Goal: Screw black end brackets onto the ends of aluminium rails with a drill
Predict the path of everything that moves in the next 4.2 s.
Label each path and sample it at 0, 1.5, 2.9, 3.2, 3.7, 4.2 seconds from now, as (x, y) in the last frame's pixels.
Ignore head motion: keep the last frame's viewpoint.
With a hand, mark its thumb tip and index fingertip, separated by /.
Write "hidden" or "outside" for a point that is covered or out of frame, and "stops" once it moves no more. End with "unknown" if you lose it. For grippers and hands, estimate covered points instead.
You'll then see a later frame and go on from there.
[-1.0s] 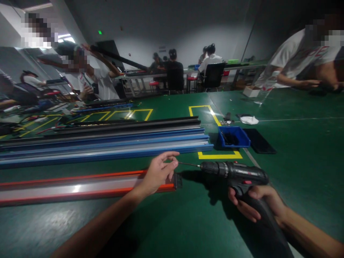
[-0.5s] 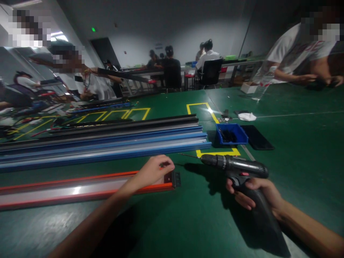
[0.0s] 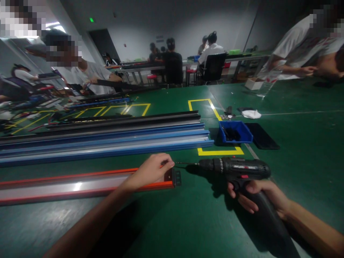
black cordless drill: (243, 177) (237, 168) stops
right hand: (248, 188)/(230, 188) (242, 177)/(226, 181) (238, 178)/(235, 185) (237, 176)/(231, 184) (240, 177)/(232, 185) (241, 179)/(233, 186)

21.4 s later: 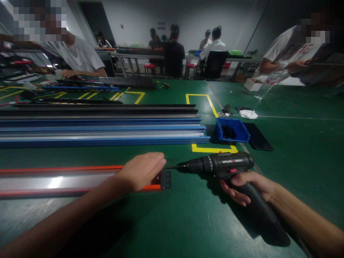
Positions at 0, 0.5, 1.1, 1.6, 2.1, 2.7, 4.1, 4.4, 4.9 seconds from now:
left hand: (165, 161)/(160, 169) (165, 161)/(159, 168) (165, 160)/(158, 169) (166, 159)/(158, 168) (166, 159)/(158, 168) (166, 160)/(158, 169) outside (158, 183)/(162, 157) (159, 191)/(164, 164)
right hand: (234, 182)/(228, 190) (233, 181)/(224, 188) (233, 181)/(225, 188) (233, 182)/(226, 188) (233, 182)/(227, 188) (233, 182)/(223, 186) (231, 178)/(223, 185) (230, 176)/(223, 183) (229, 176)/(222, 183)

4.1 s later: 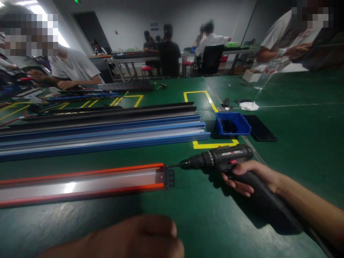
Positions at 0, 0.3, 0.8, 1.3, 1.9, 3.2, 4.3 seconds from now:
left hand: outside/(192, 256) (162, 182)/(164, 157) (163, 189)/(167, 163) (165, 190)/(169, 161) (165, 190)/(170, 163) (167, 185)/(169, 166) (168, 165)/(160, 171)
right hand: (235, 172)/(227, 179) (234, 170)/(227, 177) (232, 170)/(226, 177) (236, 173)/(225, 179) (237, 174)/(230, 181) (237, 178)/(228, 184) (237, 179)/(231, 186)

